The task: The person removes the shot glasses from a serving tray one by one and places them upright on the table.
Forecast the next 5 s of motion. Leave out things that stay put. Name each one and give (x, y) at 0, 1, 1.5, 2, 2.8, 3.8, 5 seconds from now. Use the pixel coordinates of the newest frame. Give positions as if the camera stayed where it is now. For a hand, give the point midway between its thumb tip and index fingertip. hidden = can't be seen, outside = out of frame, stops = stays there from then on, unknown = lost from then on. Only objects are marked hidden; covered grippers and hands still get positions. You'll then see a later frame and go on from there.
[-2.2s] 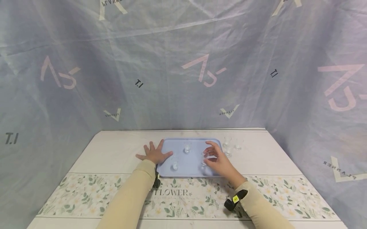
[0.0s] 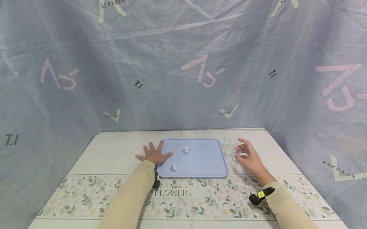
right hand: (238, 148) (242, 145) (244, 144) (244, 145) (245, 142) (213, 137) (188, 141)

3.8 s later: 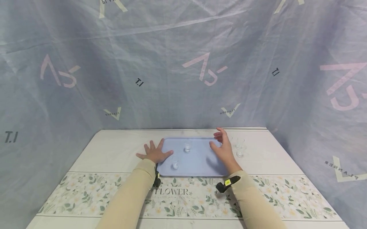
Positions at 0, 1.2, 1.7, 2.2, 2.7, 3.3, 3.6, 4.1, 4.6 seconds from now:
clear shot glass: (187, 147) (187, 147) (187, 146) (188, 144) (195, 145) (207, 146) (213, 149) (222, 153) (231, 155)
right hand: (215, 136) (189, 140) (188, 140) (189, 138) (195, 138) (208, 141) (214, 142) (224, 144) (234, 145)

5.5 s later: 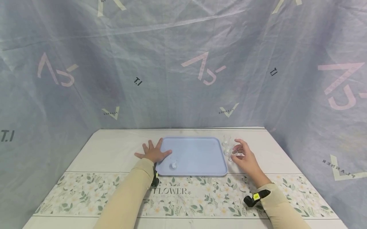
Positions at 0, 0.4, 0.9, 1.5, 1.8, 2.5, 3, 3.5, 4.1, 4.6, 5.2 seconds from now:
right hand: (234, 148) (233, 150) (233, 151) (233, 148) (234, 144) (216, 142) (200, 145) (188, 148) (179, 153) (175, 155) (174, 153)

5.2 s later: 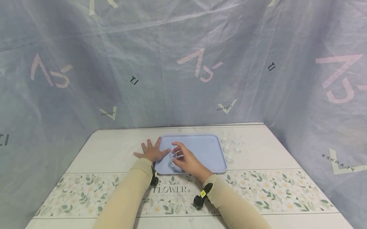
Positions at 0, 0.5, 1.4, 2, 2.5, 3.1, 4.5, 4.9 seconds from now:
clear shot glass: (173, 159) (179, 158) (200, 158) (214, 159) (226, 162) (237, 160) (239, 157) (239, 157)
right hand: (173, 152) (179, 150) (200, 149) (215, 151) (227, 153) (238, 151) (242, 146) (242, 147)

